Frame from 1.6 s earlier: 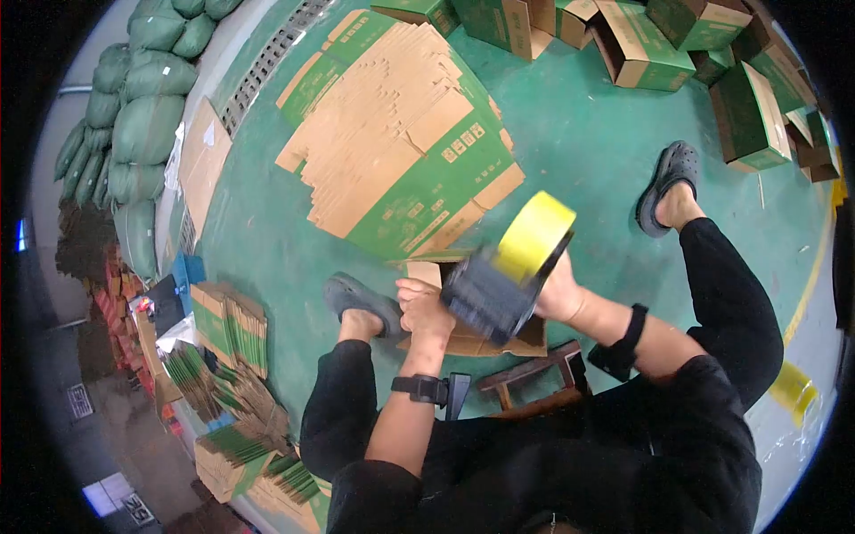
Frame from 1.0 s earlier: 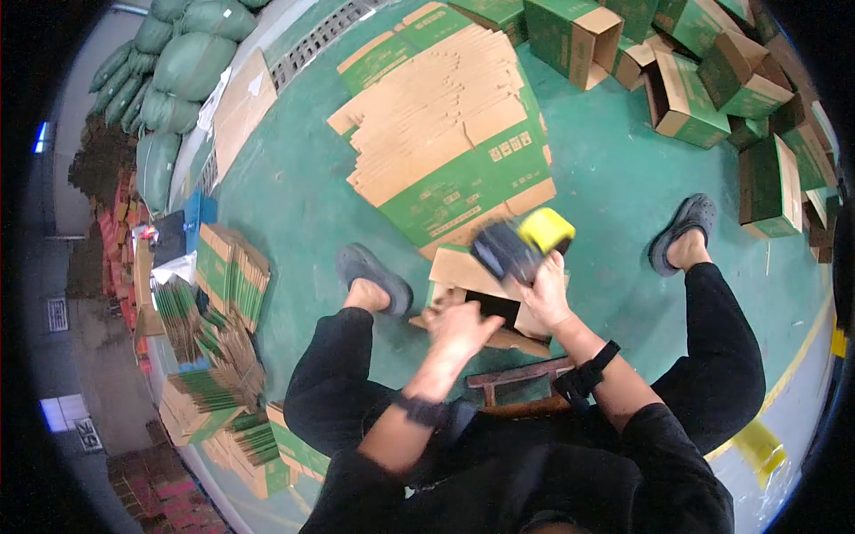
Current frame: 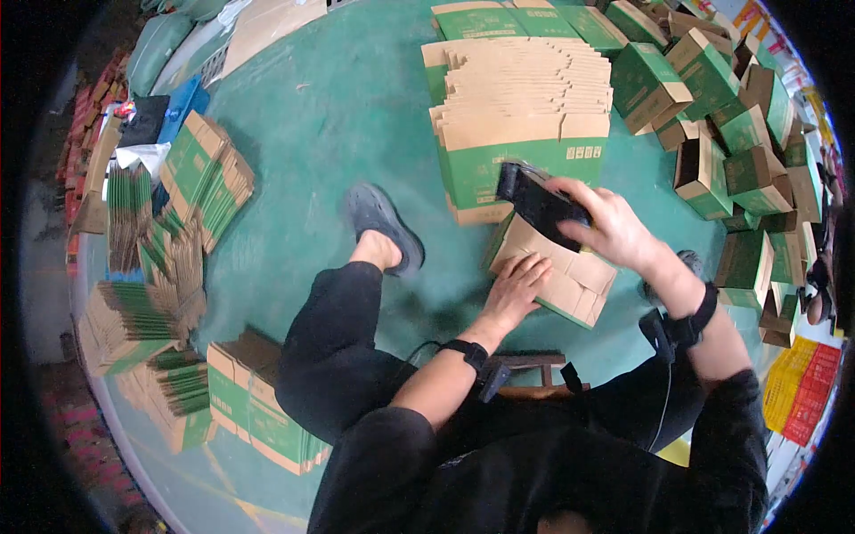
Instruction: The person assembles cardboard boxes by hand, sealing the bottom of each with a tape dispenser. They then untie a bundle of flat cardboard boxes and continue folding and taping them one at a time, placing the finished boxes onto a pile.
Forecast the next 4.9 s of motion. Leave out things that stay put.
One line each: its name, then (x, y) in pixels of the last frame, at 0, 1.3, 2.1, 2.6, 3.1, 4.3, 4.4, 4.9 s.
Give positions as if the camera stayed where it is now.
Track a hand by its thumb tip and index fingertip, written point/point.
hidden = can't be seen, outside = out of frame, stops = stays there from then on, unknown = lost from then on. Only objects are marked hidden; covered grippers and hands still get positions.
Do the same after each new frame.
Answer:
tape dispenser with yellow tape roll: (541, 204) (638, 310) (744, 252) (705, 223) (647, 227) (629, 199) (645, 184) (617, 246)
green and brown cardboard box: (552, 271) (536, 273) (754, 173) hidden hidden hidden hidden hidden
green and brown cardboard box: hidden hidden (555, 153) (589, 262) (587, 255) (601, 275) (589, 273) (582, 273)
left hand: (537, 304)/(552, 268) (543, 225)/(504, 212) (528, 146)/(527, 98) (556, 261)/(567, 254) (541, 228)/(526, 211) (608, 312)/(599, 262) (589, 307)/(572, 263) (550, 235)/(535, 212)
right hand: (569, 228)/(555, 191) (644, 317)/(638, 306) (757, 285)/(742, 256) (674, 266)/(689, 259) (628, 273)/(634, 254) (622, 244)/(633, 236) (629, 229)/(642, 224) (607, 279)/(609, 255)

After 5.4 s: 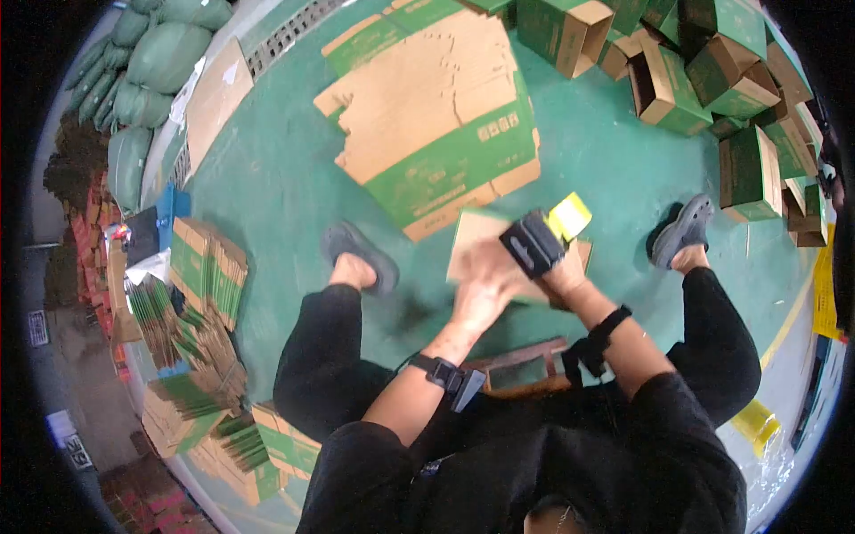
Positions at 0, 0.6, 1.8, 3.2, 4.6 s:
tape dispenser with yellow tape roll: (545, 236) (413, 233) (606, 280) (652, 152) (543, 182)
green and brown cardboard box: (514, 259) (494, 262) (520, 255) hidden hidden
green and brown cardboard box: hidden hidden hidden (518, 256) (551, 268)
left hand: (507, 285)/(498, 249) (508, 300)/(505, 263) (494, 217)/(458, 206) (482, 256)/(489, 247) (528, 268)/(494, 223)
right hand: (534, 253)/(524, 229) (381, 225)/(386, 205) (604, 267)/(598, 265) (610, 225)/(636, 199) (558, 225)/(562, 209)

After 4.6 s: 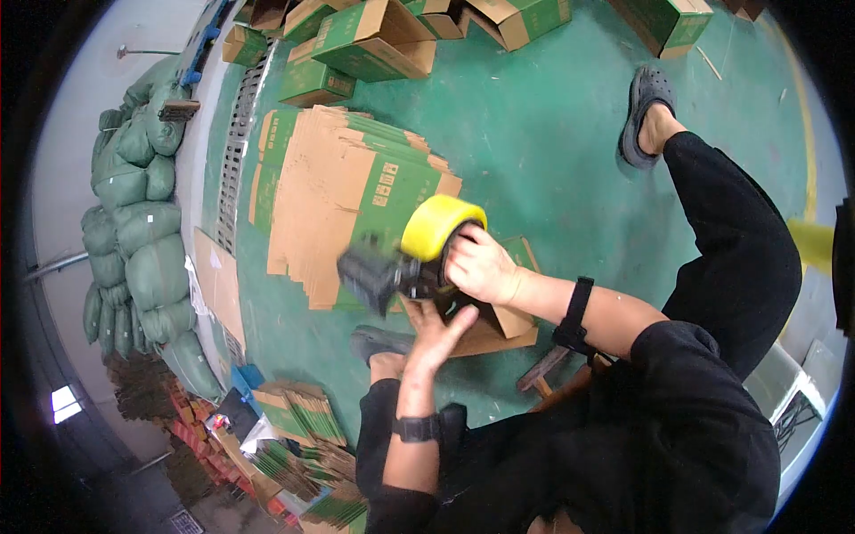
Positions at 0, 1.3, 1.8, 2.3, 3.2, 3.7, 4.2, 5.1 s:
tape dispenser with yellow tape roll: (412, 256) (458, 259) (344, 339) (372, 339) (572, 276) (444, 101) (483, 194) (475, 210)
green and brown cardboard box: (484, 310) (464, 298) (474, 289) (482, 288) (475, 292) hidden hidden hidden
green and brown cardboard box: hidden hidden hidden hidden hidden hidden (377, 235) (453, 282)
left hand: (476, 312)/(433, 286) (465, 328)/(438, 303) (484, 337)/(457, 314) (486, 335)/(463, 313) (428, 276)/(393, 275) (211, 105)/(155, 105) (364, 253)/(323, 238) (382, 319)/(365, 315)
right hand: (456, 278)/(446, 264) (469, 281)/(445, 266) (335, 345)/(329, 327) (352, 345)/(356, 329) (522, 275)/(537, 261) (524, 51)/(482, 49) (533, 191)/(498, 197) (504, 281)/(514, 238)

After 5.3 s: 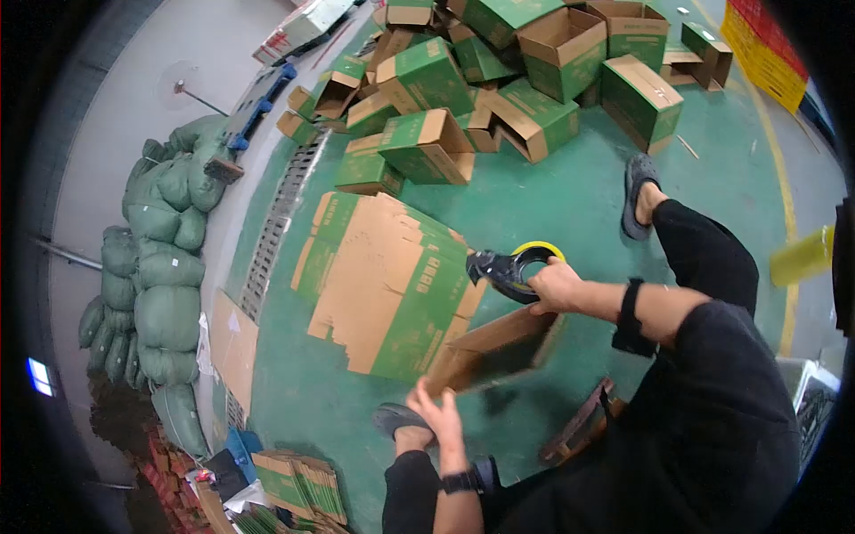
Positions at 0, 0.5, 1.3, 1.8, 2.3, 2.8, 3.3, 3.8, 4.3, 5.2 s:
tape dispenser with yellow tape roll: (514, 271) (466, 305) (491, 298) (499, 305) (379, 354) (419, 378) (566, 332) (582, 342) (620, 138) (573, 208)
green and brown cardboard box: (494, 351) (507, 373) (496, 360) (495, 354) (494, 349) (506, 362) (502, 350) (497, 364) (756, 79) (756, 79)
left hand: (447, 389)/(425, 380) (486, 362)/(444, 356) (447, 365)/(426, 361) (491, 375)/(464, 356) (512, 384)/(485, 358) (511, 385)/(495, 364) (499, 368)/(473, 357) (456, 337)/(436, 345) (483, 7)/outside (453, 357)/(451, 344)
right hand: (535, 313)/(537, 293) (497, 319)/(494, 305) (508, 340)/(492, 321) (502, 333)/(490, 318) (385, 365)/(373, 336) (393, 382)/(400, 370) (593, 331)/(575, 320) (543, 332)/(557, 330) (651, 135)/(631, 125) (577, 258)/(564, 253)

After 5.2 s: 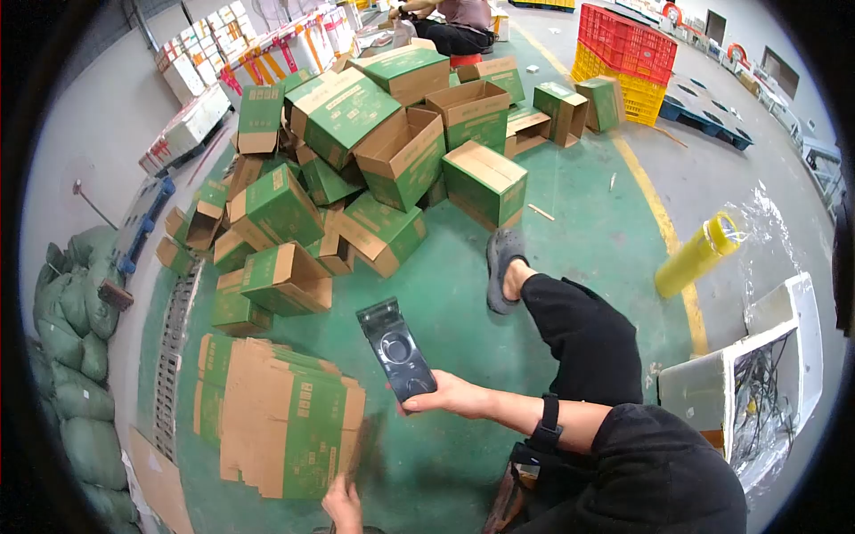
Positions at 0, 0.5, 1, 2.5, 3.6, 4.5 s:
tape dispenser with yellow tape roll: (397, 352) (407, 413) (384, 426) (350, 424) (311, 514) (443, 417)
green and brown cardboard box: (355, 461) (382, 481) (380, 482) (390, 475) (406, 452) (398, 456)
left hand: (347, 486)/(341, 476) (366, 492)/(357, 489) (345, 500)/(318, 500) (334, 491)/(321, 490) (406, 491)/(375, 478) (343, 460)/(322, 469)
right hand: (407, 401)/(400, 393) (433, 464)/(430, 431) (420, 444)/(411, 429) (384, 452)/(358, 441) (295, 521)/(292, 508) (467, 412)/(449, 408)

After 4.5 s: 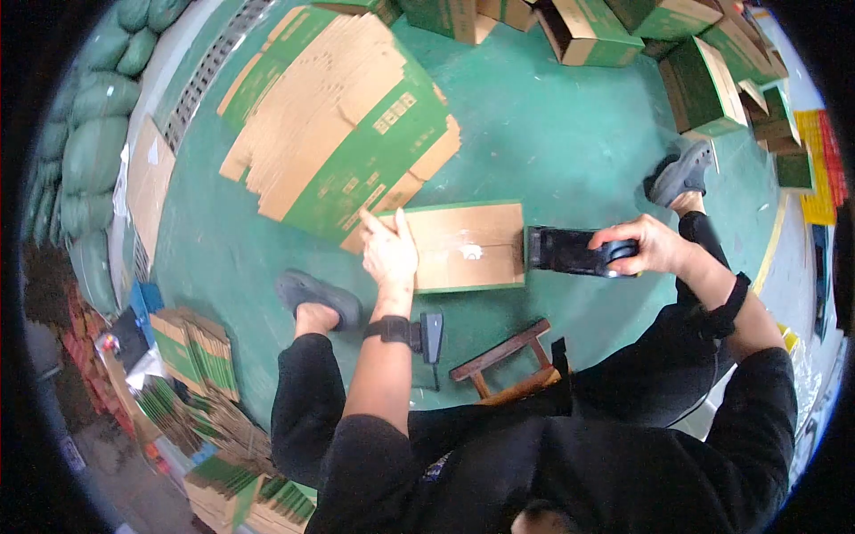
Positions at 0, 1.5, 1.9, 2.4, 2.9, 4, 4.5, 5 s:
tape dispenser with yellow tape roll: (578, 251) (609, 186) (482, 260) (637, 295) (614, 182) (604, 175) (586, 169) (591, 169)
flat green and brown cardboard box: hidden (376, 156) (374, 167) (405, 209) (416, 193) (420, 194) (418, 189) (410, 190)
left hand: (399, 214)/(361, 212) (325, 161)/(296, 122) (346, 194)/(314, 158) (402, 273)/(389, 253) (386, 251)/(363, 214) (380, 226)/(355, 204) (375, 217)/(352, 200) (368, 216)/(345, 196)
right hand: (610, 269)/(593, 247) (650, 198)/(612, 200) (543, 253)/(503, 262) (647, 328)/(597, 328) (595, 163)/(570, 181) (584, 161)/(563, 176) (565, 156)/(545, 173) (566, 159)/(545, 177)

